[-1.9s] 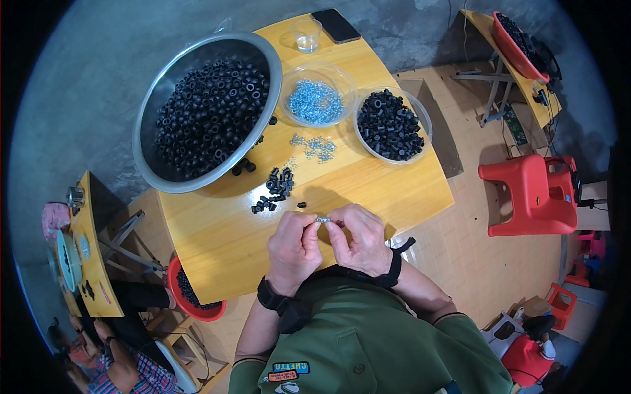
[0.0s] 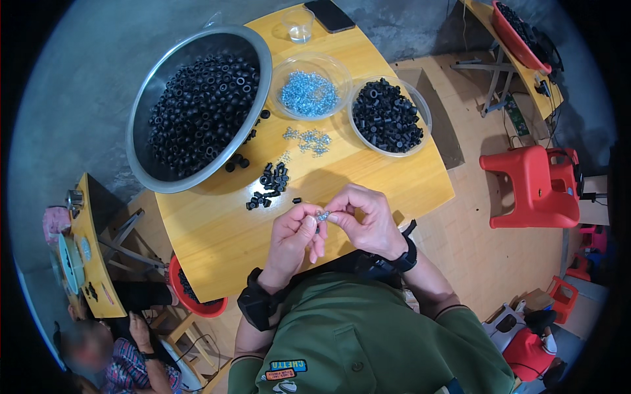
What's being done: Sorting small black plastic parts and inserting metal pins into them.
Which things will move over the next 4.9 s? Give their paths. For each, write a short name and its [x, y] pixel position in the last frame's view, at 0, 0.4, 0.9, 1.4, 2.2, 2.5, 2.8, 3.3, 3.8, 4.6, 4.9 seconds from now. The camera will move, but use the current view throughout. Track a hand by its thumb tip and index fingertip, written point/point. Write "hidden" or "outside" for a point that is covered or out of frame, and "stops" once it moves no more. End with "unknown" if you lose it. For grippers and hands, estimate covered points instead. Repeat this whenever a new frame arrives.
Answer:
tangled bunch of small metal springs: [321, 216] [322, 223] [314, 214] [313, 213] [313, 208] [314, 209] [313, 207] [316, 207] [319, 210] [306, 202] [298, 201]
left hand: [310, 213]/[324, 215] [316, 220]/[323, 224] [307, 210]/[317, 212] [306, 210]/[318, 213] [310, 213]/[312, 206] [311, 214]/[312, 211] [306, 210]/[311, 212] [312, 211]/[314, 210] [310, 211]/[311, 214] [300, 203]/[304, 206] [291, 202]/[296, 207]
right hand: [331, 215]/[331, 213] [335, 216]/[329, 219] [327, 215]/[324, 209] [330, 204]/[328, 195] [324, 208]/[320, 203] [325, 211]/[321, 207] [330, 211]/[324, 206] [332, 211]/[326, 208] [329, 208]/[328, 202] [331, 218]/[333, 201] [340, 234]/[336, 224]

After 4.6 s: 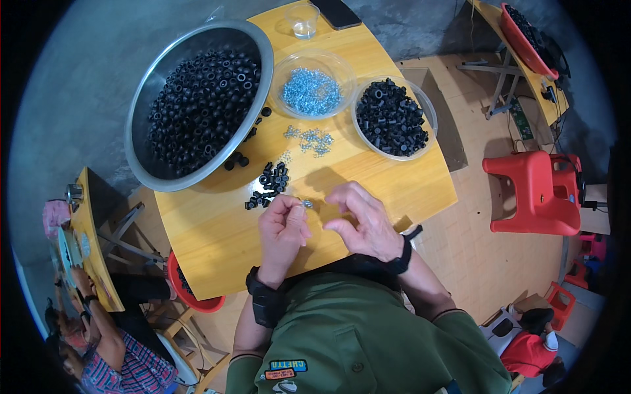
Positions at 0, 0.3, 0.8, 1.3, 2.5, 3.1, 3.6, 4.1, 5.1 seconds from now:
tangled bunch of small metal springs: [307, 204] [299, 202] [272, 204] [279, 214] [275, 200] hidden hidden hidden hidden
left hand: [300, 205]/[304, 208] [291, 203]/[296, 208] [266, 207]/[272, 210] [272, 214]/[277, 217] [271, 203]/[275, 202] [370, 194]/[369, 183] [308, 204]/[300, 201] [281, 217]/[283, 221] [283, 221]/[283, 217]
right hand: [332, 221]/[334, 204] [340, 237]/[336, 226] [371, 261]/[377, 239] [404, 242]/[400, 239] [398, 256]/[398, 261] [418, 267]/[423, 270] [410, 255]/[411, 254] [380, 240]/[383, 238] [417, 216]/[418, 217]

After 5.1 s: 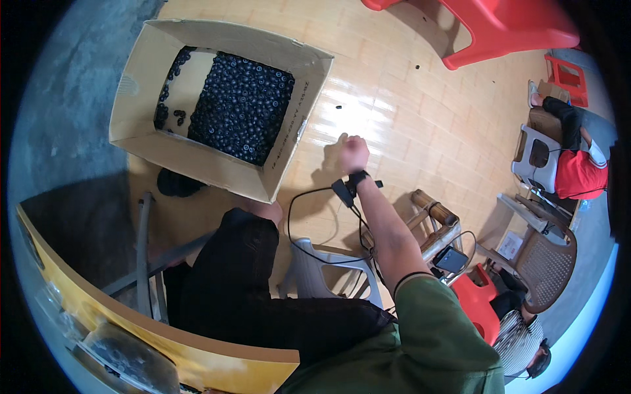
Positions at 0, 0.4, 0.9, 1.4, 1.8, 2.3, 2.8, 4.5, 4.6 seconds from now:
tangled bunch of small metal springs: hidden hidden hidden hidden hidden hidden [216, 380] outside outside
left hand: outside/[216, 393] outside/[216, 392] outside outside outside/[212, 392] [218, 393]/[216, 390] [219, 384]/[219, 382] outside outside
right hand: [345, 145]/[346, 144] [340, 148]/[343, 144] [349, 147]/[352, 147] [338, 153]/[340, 148] [332, 137]/[331, 130] [332, 151]/[335, 149] [343, 368]/[348, 367] outside outside

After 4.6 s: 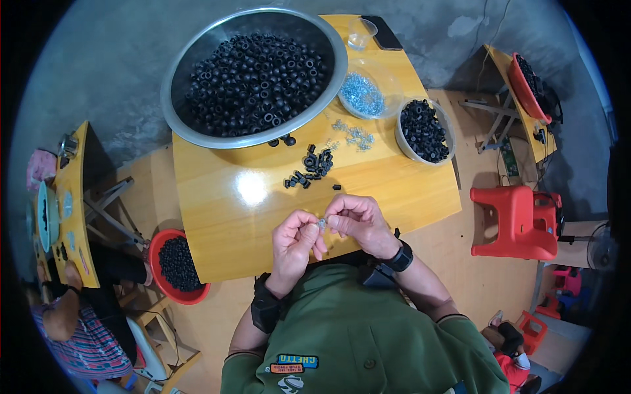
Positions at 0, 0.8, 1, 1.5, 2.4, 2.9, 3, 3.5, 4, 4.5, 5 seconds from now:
tangled bunch of small metal springs: [321, 224] [321, 221] [324, 223] [322, 219] [323, 217] [319, 216] [320, 216] [321, 217] [319, 214] [320, 210] [314, 207]
left hand: [315, 222]/[319, 224] [315, 223]/[316, 223] [316, 222]/[319, 224] [312, 215]/[322, 226] [316, 215]/[317, 212] [315, 216]/[313, 216] [314, 216]/[313, 216] [314, 212]/[318, 214] [315, 213]/[313, 213] [311, 207]/[312, 209] [308, 205]/[310, 208]
right hand: [329, 219]/[328, 221] [331, 221]/[335, 222] [333, 224]/[335, 219] [339, 223]/[336, 218] [338, 221]/[337, 217] [330, 223]/[332, 216] [332, 224]/[333, 217] [338, 236]/[332, 226] [327, 225]/[331, 219] [342, 220]/[333, 210] [360, 191]/[358, 186]

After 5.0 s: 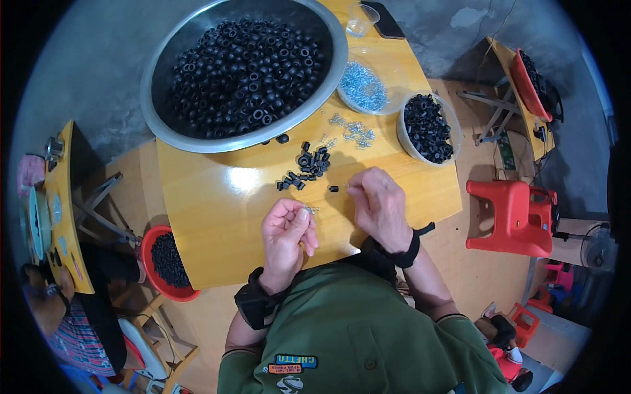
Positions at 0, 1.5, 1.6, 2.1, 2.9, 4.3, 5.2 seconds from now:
tangled bunch of small metal springs: [311, 211] [322, 216] [322, 216] [327, 227] [332, 231] [325, 218] [323, 214]
left hand: [303, 208]/[306, 212] [313, 216]/[316, 214] [313, 216]/[316, 214] [320, 223]/[321, 224] [326, 228]/[326, 231] [315, 218]/[325, 230] [315, 216]/[314, 213]
right hand: [359, 192]/[358, 188] [331, 216]/[331, 214] [332, 216]/[331, 214] [335, 224]/[336, 221] [337, 228]/[339, 224] [337, 219]/[341, 214] [336, 218]/[338, 214]

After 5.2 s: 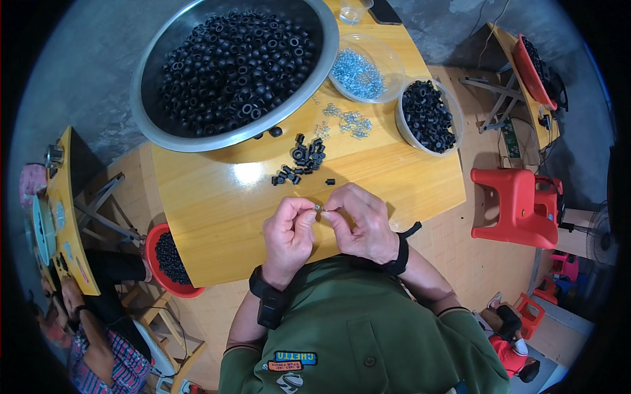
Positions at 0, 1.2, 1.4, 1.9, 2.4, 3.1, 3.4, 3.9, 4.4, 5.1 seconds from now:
small black plastic cap: hidden hidden hidden hidden [277, 234] [259, 216] [272, 202] [267, 188] [262, 173] [262, 173]
left hand: [311, 210]/[311, 207] [274, 201]/[285, 203] [276, 204]/[287, 206] [282, 229]/[300, 222] [276, 228]/[281, 224] [265, 215]/[268, 200] [278, 202]/[279, 185] [287, 181]/[279, 153] [243, 162]/[239, 148] [255, 126]/[242, 66]
right hand: [333, 212]/[334, 208] [338, 141]/[338, 128] [325, 203]/[323, 186] [325, 217]/[325, 218] [338, 189]/[335, 184] [322, 192]/[322, 188] [319, 186]/[319, 183] [314, 175]/[314, 175] [312, 180]/[312, 178] [315, 198]/[314, 195]

